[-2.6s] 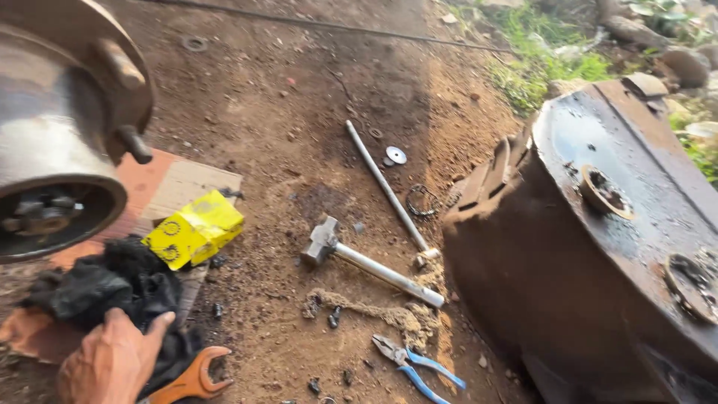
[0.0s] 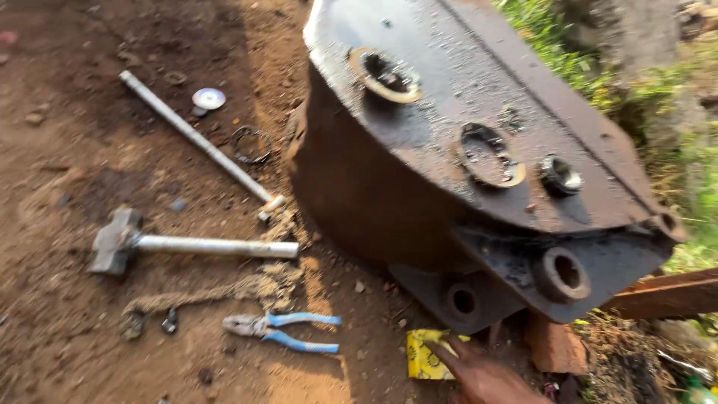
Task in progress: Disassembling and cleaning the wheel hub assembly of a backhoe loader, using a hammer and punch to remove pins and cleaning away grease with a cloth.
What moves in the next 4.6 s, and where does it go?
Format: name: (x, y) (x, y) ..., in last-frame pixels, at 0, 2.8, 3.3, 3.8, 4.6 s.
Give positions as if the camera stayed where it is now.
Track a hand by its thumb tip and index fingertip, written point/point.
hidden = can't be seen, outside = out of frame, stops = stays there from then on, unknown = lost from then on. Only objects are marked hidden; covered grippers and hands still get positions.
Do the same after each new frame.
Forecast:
yellow carton with black greasy contents: outside outside (21, 203) (81, 190) outside
right hand: (455, 396)/(432, 343) outside outside (80, 226)/(50, 160) outside

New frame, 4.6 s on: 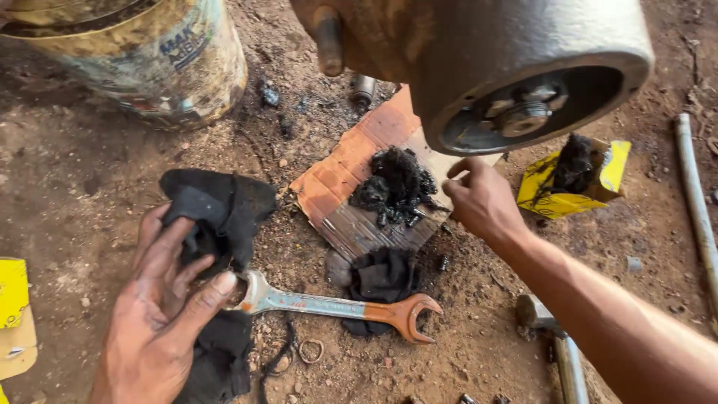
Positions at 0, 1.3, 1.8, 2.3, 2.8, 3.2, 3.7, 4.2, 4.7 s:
brown and orange cardboard sheet: (376, 174) (444, 182) (653, 25) (392, 199) (365, 178) (391, 173) stops
dark grey greasy cloth: (215, 213) (283, 218) stops
black cloth: (383, 281) (384, 285) (346, 302) (256, 270) (205, 345) (373, 183) stops
black knit rag: (220, 359) (220, 359) (220, 359) (220, 359) (220, 359) (220, 359) (220, 359) (229, 379) outside
left hand: (224, 282)/(195, 221) (392, 331)/(371, 283) (329, 299)/(331, 284) (199, 271)/(207, 248) (173, 318)/(179, 302) (232, 241)/(217, 193) (131, 355)/(116, 352) (208, 378)/(168, 370) outside/(381, 373)
right hand: (450, 184)/(452, 169) (519, 143)/(522, 120) (600, 92)/(605, 83) (469, 167)/(473, 145) (431, 197)/(432, 197) (464, 231)/(461, 222) (496, 258)/(492, 247) (433, 266)/(381, 249) outside

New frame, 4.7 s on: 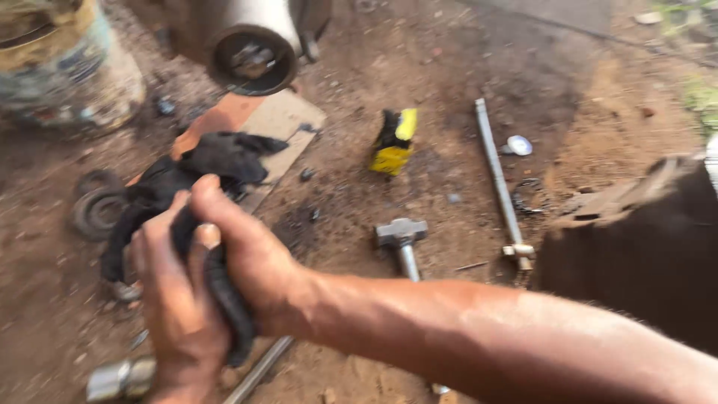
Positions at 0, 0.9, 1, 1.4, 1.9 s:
black knit rag: (213, 275) (260, 255) (304, 281) (297, 269) (357, 323)
left hand: (202, 229)/(188, 203) (227, 260)/(233, 245) unknown
right hand: (211, 190)/(168, 231) (278, 221)/(244, 213) (283, 213)/(249, 208) (367, 173)/(336, 143) (358, 194)/(370, 176)

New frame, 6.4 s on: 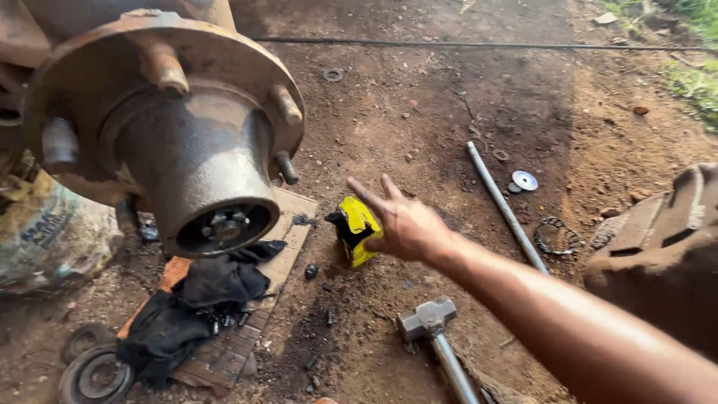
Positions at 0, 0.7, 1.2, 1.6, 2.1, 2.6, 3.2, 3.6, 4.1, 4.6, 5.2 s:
black knit rag: hidden hidden hidden hidden outside outside outside outside (447, 387) (434, 391) (430, 392)
blue-handled pliers: hidden outside outside outside outside outside outside outside (541, 375) (467, 333) (457, 322)
thin metal pin: (507, 341) (507, 341) (471, 364) (429, 390) outside outside (344, 400) (386, 348) (427, 326) (420, 328) (419, 331)
frayed tan burlap strip: hidden outside outside outside outside outside (563, 371) stops
right hand: (365, 249)/(350, 178) outside (522, 341)/(513, 341) (487, 349)/(477, 340) outside (535, 390)/(517, 381) outside outside outside/(537, 400) (494, 369)/(491, 393) (490, 348)/(491, 375)

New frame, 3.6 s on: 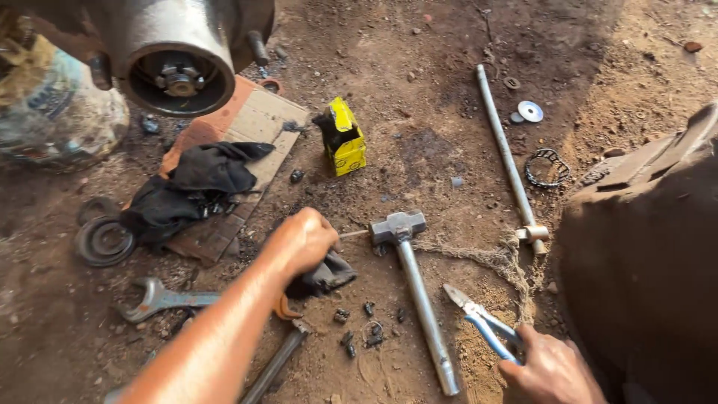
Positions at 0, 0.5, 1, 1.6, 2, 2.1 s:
black knit rag: (323, 275) (406, 277) (394, 279) stops
blue-handled pliers: (482, 322) (489, 273) (425, 226) (417, 216) (436, 218) (432, 213)
thin metal pin: (353, 235) (399, 229) (393, 230) stops
left hand: (336, 238)/(331, 242) (389, 245)/(392, 250) (381, 245)/(383, 244) (378, 247)/(384, 257) stops
right hand: (506, 366)/(526, 346) (505, 298)/(484, 295) (440, 254)/(436, 276) (439, 236)/(440, 263) (450, 240)/(457, 262) (453, 232)/(455, 256)

